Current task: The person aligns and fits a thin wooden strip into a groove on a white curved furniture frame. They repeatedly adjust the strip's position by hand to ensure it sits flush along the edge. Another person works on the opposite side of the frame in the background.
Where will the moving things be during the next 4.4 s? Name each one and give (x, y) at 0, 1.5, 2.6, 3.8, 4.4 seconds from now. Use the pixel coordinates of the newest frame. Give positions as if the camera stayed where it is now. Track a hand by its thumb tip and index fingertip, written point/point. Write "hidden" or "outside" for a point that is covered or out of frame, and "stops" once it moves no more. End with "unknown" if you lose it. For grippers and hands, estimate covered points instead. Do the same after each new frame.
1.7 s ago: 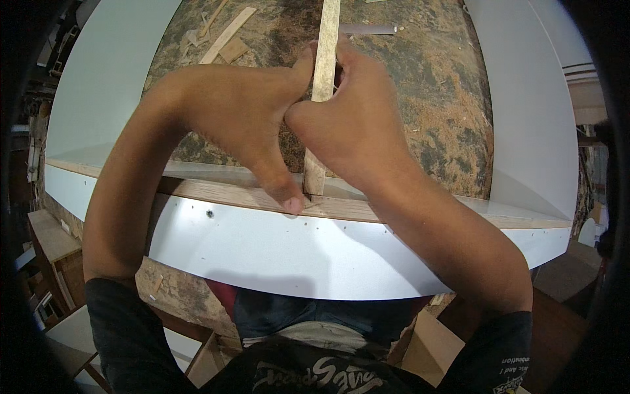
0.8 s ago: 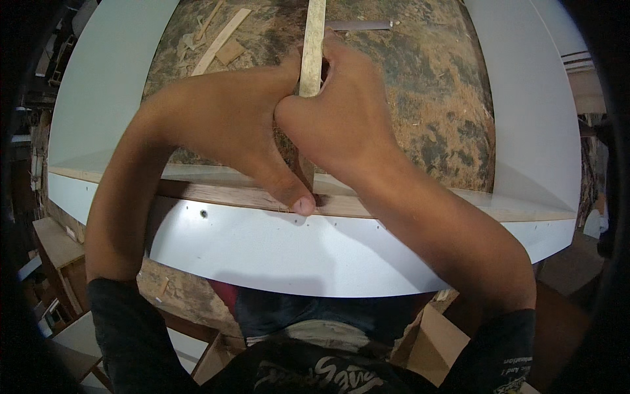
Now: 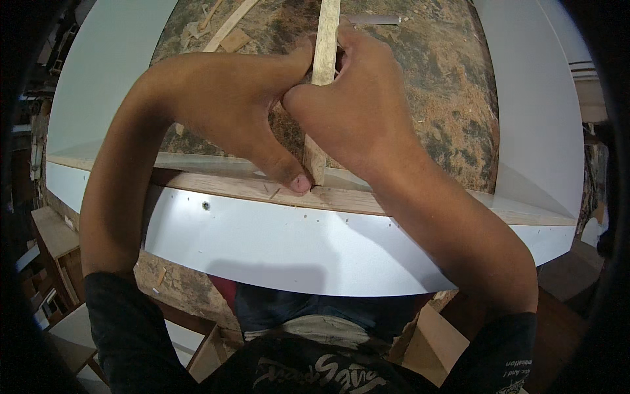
left hand: (282, 194)/(321, 75) (279, 188)/(309, 71) (285, 179)/(318, 92) (269, 192)/(302, 81) (286, 189)/(319, 88)

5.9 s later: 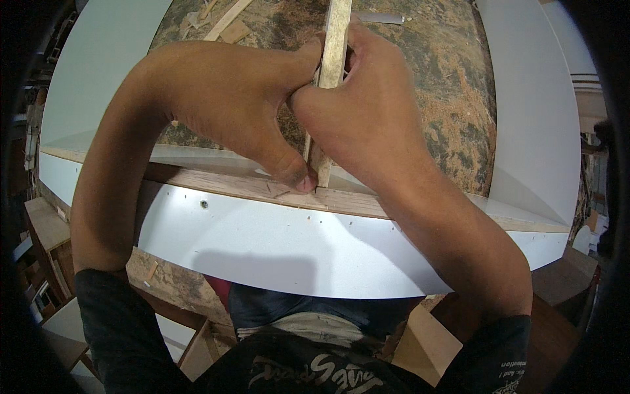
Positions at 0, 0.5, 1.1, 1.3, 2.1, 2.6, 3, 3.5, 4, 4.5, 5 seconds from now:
long white divider board with wooden edge: (334, 49) (335, 48) (336, 49) (337, 48) (336, 51) (336, 51) (335, 50) (335, 51) (335, 52) (333, 54) (337, 34)
left hand: (286, 190)/(323, 84) (284, 188)/(318, 82) (283, 187)/(318, 81) (278, 183)/(310, 81) (281, 182)/(312, 83) (280, 181)/(307, 87) (288, 192)/(319, 91) (279, 180)/(310, 85) (277, 169)/(302, 86) (289, 170)/(301, 103) (292, 171)/(308, 96)
right hand: (313, 83)/(316, 63) (310, 83)/(315, 64) (315, 86)/(317, 65) (315, 85)/(317, 63) (316, 87)/(317, 58) (318, 84)/(318, 64) (316, 88)/(314, 64) (315, 85)/(312, 64) (314, 82)/(314, 56) (303, 95)/(327, 71) (313, 83)/(319, 60)

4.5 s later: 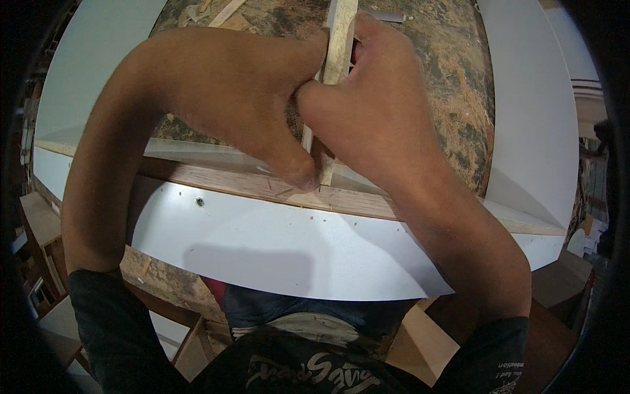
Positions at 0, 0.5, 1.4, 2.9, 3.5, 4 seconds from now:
long white divider board with wooden edge: (339, 47) (343, 27) outside outside outside outside
left hand: (290, 167)/(303, 98) (293, 168)/(310, 90) (301, 188)/(316, 67) (291, 181)/(331, 79) (296, 177)/(315, 75) (301, 184)/(317, 83)
right hand: (307, 89)/(331, 65) (317, 77)/(323, 54) (300, 88)/(348, 25) (303, 96)/(336, 39) (307, 86)/(326, 54) (309, 89)/(335, 35)

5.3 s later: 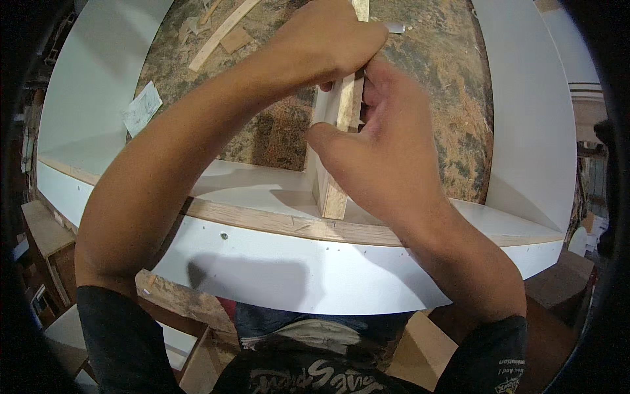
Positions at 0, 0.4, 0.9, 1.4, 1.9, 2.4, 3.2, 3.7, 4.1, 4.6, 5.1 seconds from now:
long white divider board with wooden edge: (344, 103) (345, 102) (345, 87) (346, 96) (348, 100) outside outside outside outside outside outside
left hand: (376, 38)/(342, 57) (381, 32)/(347, 51) (392, 18)/(350, 35) (380, 39)/(358, 64) (383, 38)/(371, 61) (385, 58)/(361, 78) (357, 40)/(337, 70) (377, 20)/(353, 35) (363, 26)/(340, 29) (386, 35)/(367, 28) (390, 31)/(369, 29)
right hand: (326, 127)/(332, 81) (334, 122)/(334, 71) (338, 120)/(359, 78) (325, 116)/(341, 88) (336, 117)/(339, 84) (333, 124)/(338, 86) (307, 107)/(323, 73) (330, 76)/(332, 44) (344, 83)/(344, 48) (395, 65)/(403, 56) (334, 122)/(362, 115)

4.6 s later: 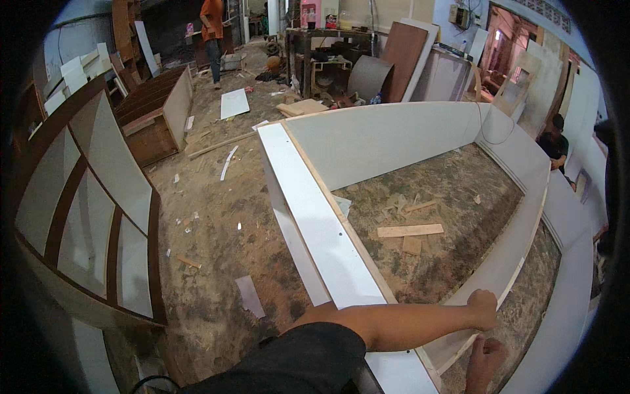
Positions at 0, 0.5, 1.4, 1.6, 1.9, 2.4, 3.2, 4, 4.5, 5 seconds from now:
long white divider board with wooden edge: (512, 251) (513, 250) (514, 252) (515, 258) (513, 270) (507, 287) (460, 342) (439, 359) (427, 360) (424, 356)
left hand: (485, 323)/(480, 314) (488, 323)/(480, 315) (486, 323)/(480, 316) (485, 325)/(477, 314) (483, 322)/(472, 310) (486, 320)/(473, 308) (498, 317)/(486, 307) (491, 317)/(483, 306) (490, 314)/(478, 300) (487, 306)/(475, 291)
right hand: (479, 343)/(485, 340) (444, 351)/(453, 356) (434, 361)/(444, 355) (437, 367)/(444, 364) (429, 363)/(432, 376) (433, 360)/(434, 375) (447, 354)/(440, 370) (461, 360)/(457, 364) (447, 362)/(440, 355) (441, 356)/(435, 353)

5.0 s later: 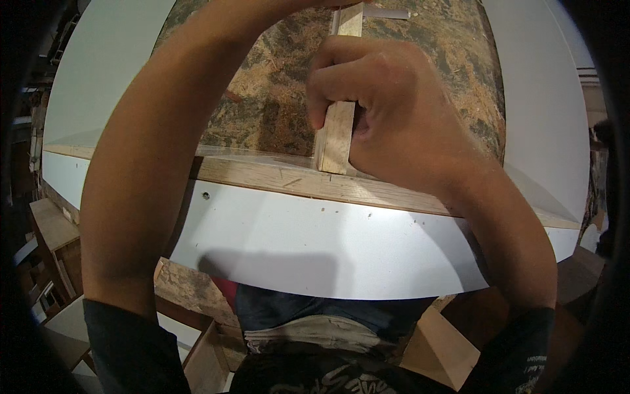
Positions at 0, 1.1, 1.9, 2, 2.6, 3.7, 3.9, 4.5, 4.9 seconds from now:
long white divider board with wooden edge: (337, 128) outside outside outside outside stops
left hand: outside (372, 52)/(354, 28) (367, 60)/(359, 35) (368, 60)/(358, 35) (367, 62)/(359, 39) (370, 64)/(354, 41) (373, 64)/(359, 41) stops
right hand: (361, 110)/(335, 116) (345, 126)/(328, 125) (338, 133)/(328, 131) (337, 133)/(327, 131) (339, 133)/(330, 133) (346, 138)/(338, 135) (347, 138)/(339, 136) (351, 139)/(341, 137) (357, 140)/(342, 137)

